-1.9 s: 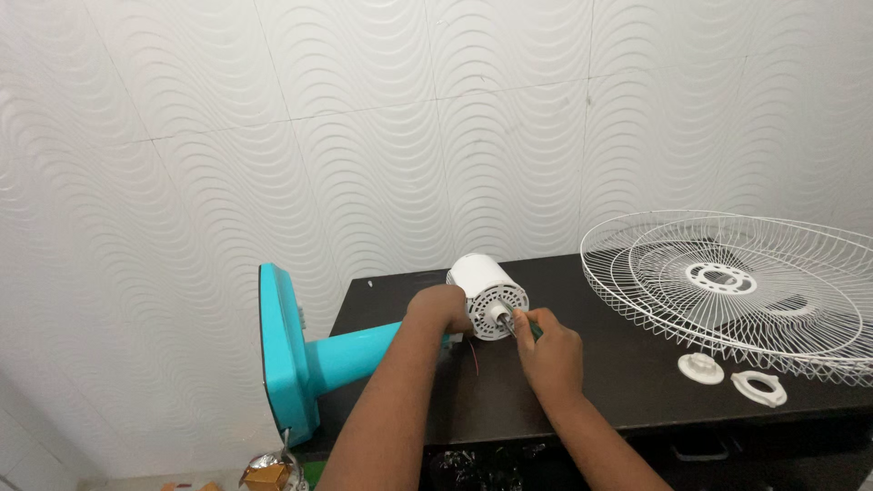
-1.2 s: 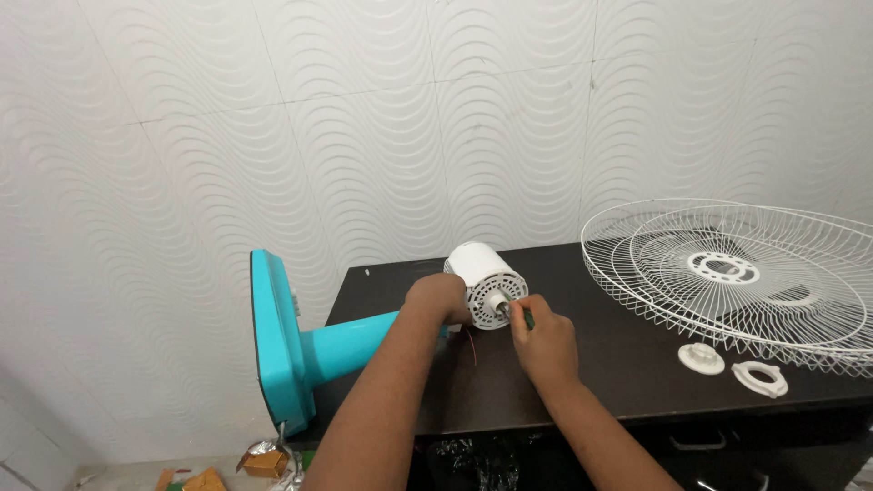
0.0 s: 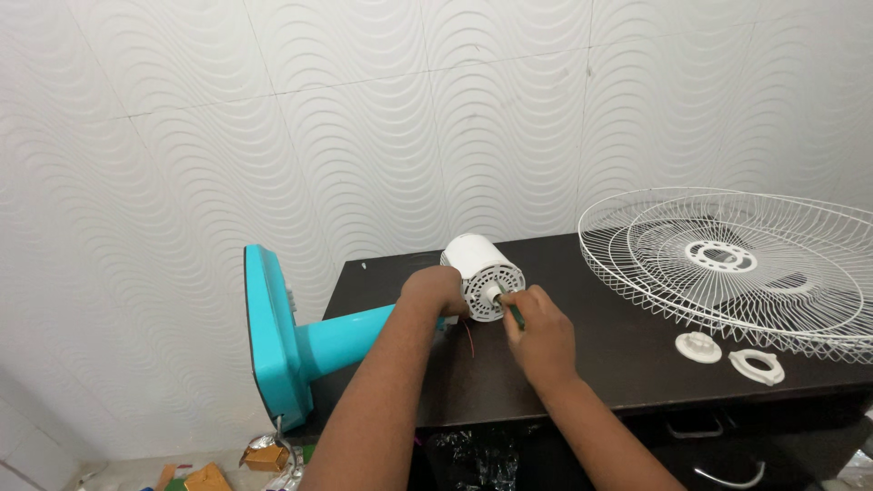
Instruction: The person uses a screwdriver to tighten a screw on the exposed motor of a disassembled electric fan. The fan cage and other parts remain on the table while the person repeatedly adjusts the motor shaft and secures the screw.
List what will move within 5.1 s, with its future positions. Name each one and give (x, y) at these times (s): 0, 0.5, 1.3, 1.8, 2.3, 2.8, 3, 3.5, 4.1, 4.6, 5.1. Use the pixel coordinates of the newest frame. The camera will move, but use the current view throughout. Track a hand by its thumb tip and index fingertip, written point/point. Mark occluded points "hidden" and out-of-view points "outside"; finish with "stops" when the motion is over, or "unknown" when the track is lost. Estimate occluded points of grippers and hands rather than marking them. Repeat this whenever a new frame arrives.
green-handled screwdriver: (513, 310) (519, 307) (524, 307) (520, 309) (517, 311) (524, 309) (526, 309) (529, 309) (530, 306) (583, 287) (586, 280)
right hand: (502, 308)/(508, 300) (507, 300)/(516, 304) (512, 298)/(518, 302) (509, 303)/(514, 293) (507, 310)/(504, 298) (510, 301)/(518, 298) (512, 296)/(521, 299) (515, 294)/(521, 298) (515, 297)/(520, 292) (577, 278)/(583, 274) (587, 280)/(588, 274)

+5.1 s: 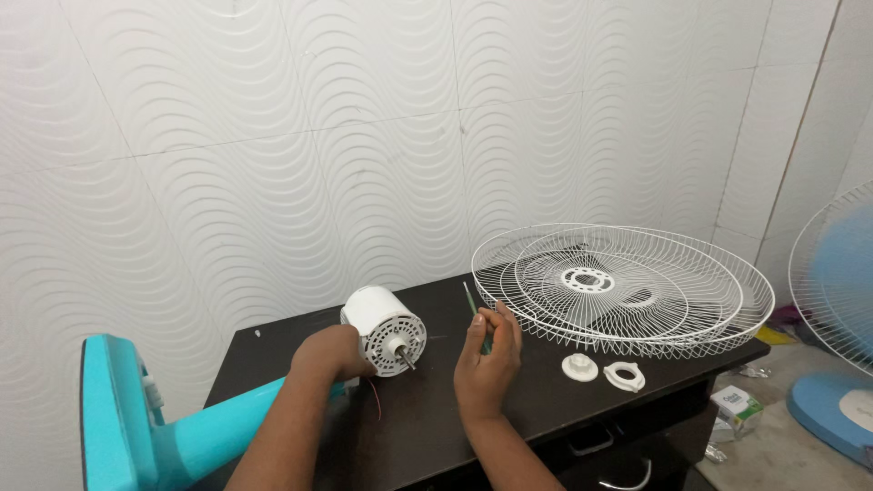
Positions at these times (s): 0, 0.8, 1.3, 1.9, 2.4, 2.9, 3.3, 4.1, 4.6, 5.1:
green-handled screwdriver: (479, 321) (488, 328) (534, 359) (566, 327) (586, 328) (586, 341) (577, 335) (575, 350) (641, 279) (616, 363)
white wire fan grille with hub ring: (596, 281) (596, 281) (607, 281) (635, 244) (647, 278) (642, 278) (637, 274) stops
white wire front fan grille: (622, 303) (622, 303) (622, 303) (639, 301) stops
white round plastic cap: (580, 367) (580, 367) (580, 367) (580, 367) (580, 367) (580, 367) (580, 367) (573, 370) (622, 288) (632, 318)
right hand: (479, 320)/(481, 314) (478, 347)/(465, 334) (564, 309)/(518, 343) (575, 304)/(551, 314) (595, 297)/(572, 311) (567, 306)/(551, 317) (570, 350)/(567, 331) (570, 372)/(568, 355) (619, 281)/(624, 269) (603, 359)/(602, 347)

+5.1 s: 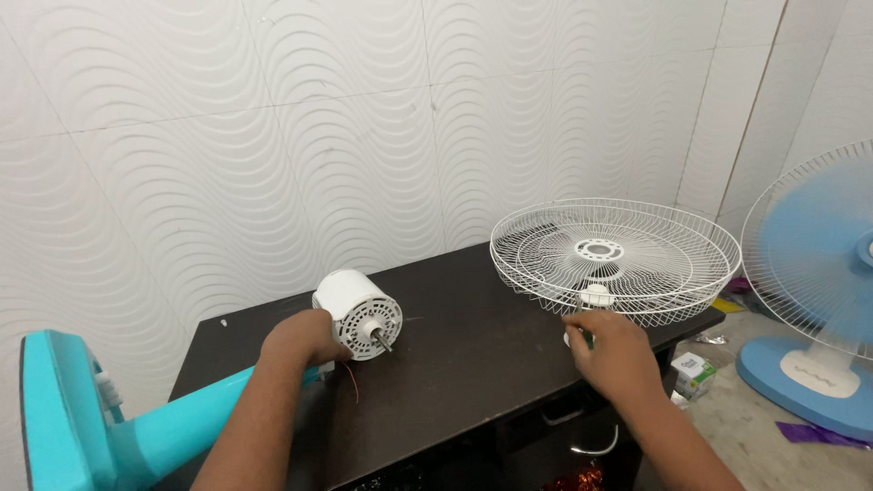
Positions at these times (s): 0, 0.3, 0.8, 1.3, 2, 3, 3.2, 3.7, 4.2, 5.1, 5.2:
green-handled screwdriver: (584, 334) (563, 333) (586, 256) (498, 279) (389, 313) (404, 328) (401, 336) (398, 340) (400, 338) (392, 339) (394, 346)
white plastic ring nut: (573, 338) (564, 353) (580, 277) (563, 294) stops
left hand: (346, 361)/(325, 340) (346, 361)/(327, 344) (344, 360)/(324, 340) (342, 358)/(322, 340) (339, 354)/(315, 339) (336, 361)/(314, 349) (334, 369)/(311, 357) (332, 372)/(300, 362) (338, 370)/(304, 359) (338, 313)/(309, 356) (339, 312)/(313, 351)
right hand: (571, 331)/(570, 320) (559, 356)/(556, 340) (572, 262)/(568, 249) (495, 289)/(480, 254) (383, 317)/(379, 294) (391, 323)/(393, 319) (388, 331)/(389, 329) (387, 336)/(387, 331) (384, 334)/(384, 330) (379, 335)/(379, 330) (379, 340)/(380, 334)

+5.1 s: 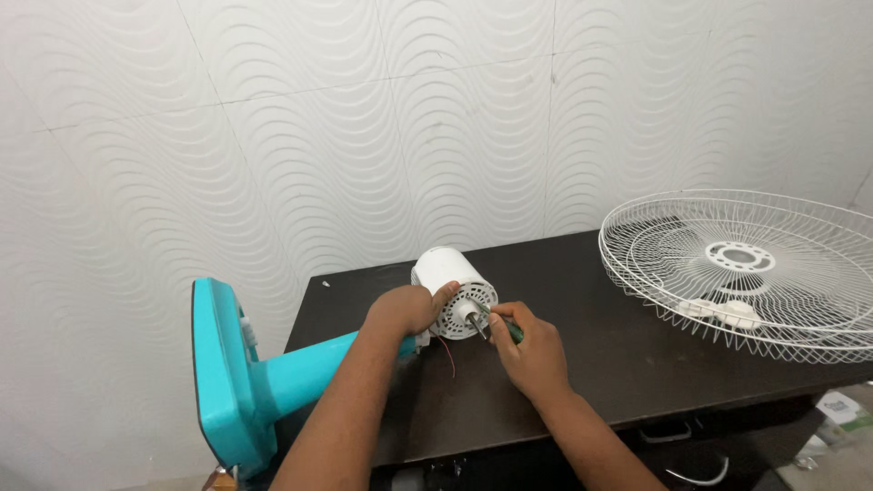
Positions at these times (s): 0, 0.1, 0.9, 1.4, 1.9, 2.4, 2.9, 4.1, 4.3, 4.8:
left hand: (456, 287)/(424, 319) (458, 286)/(428, 316) (462, 282)/(433, 311) (463, 283)/(435, 307) (463, 281)/(434, 305) (464, 278)/(434, 299) (462, 280)/(433, 305) stops

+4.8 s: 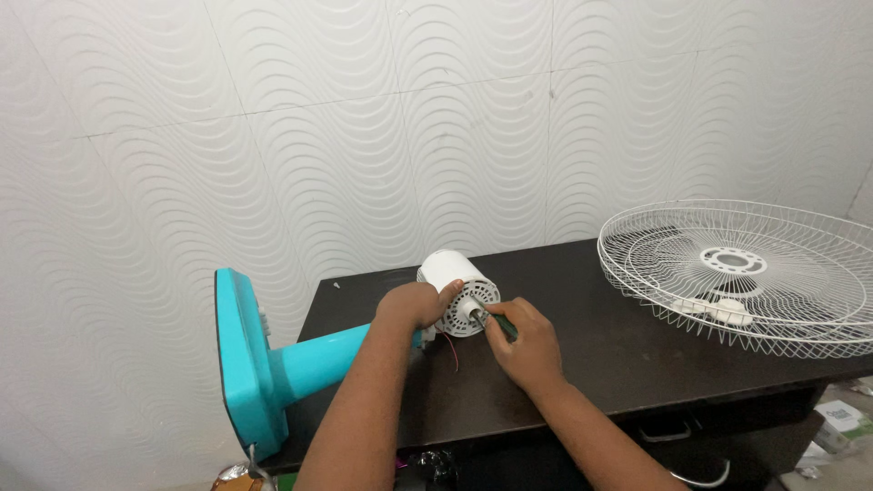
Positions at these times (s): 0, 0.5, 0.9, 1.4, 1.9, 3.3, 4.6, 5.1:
right hand: (490, 322)/(491, 311) (500, 317)/(511, 320) (473, 292)/(487, 303) (472, 295)/(478, 301) (470, 293)/(478, 300) stops

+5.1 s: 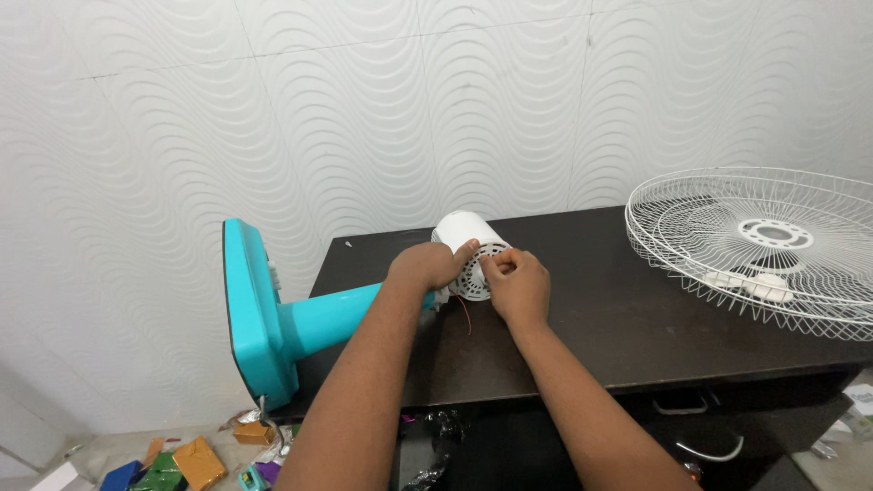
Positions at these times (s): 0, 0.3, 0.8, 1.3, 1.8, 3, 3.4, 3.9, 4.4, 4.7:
small metal screw: (484, 259) (491, 259) (541, 294) (543, 300) (587, 297) (660, 298) stops
right hand: (483, 260)/(493, 270) (493, 261)/(499, 268) (581, 275)/(570, 274) (544, 306)/(545, 299) (585, 301)/(586, 305) (644, 334)/(650, 323) (613, 338)/(631, 308) (602, 355)/(572, 344) (537, 397)/(509, 382) (500, 359)/(481, 352)

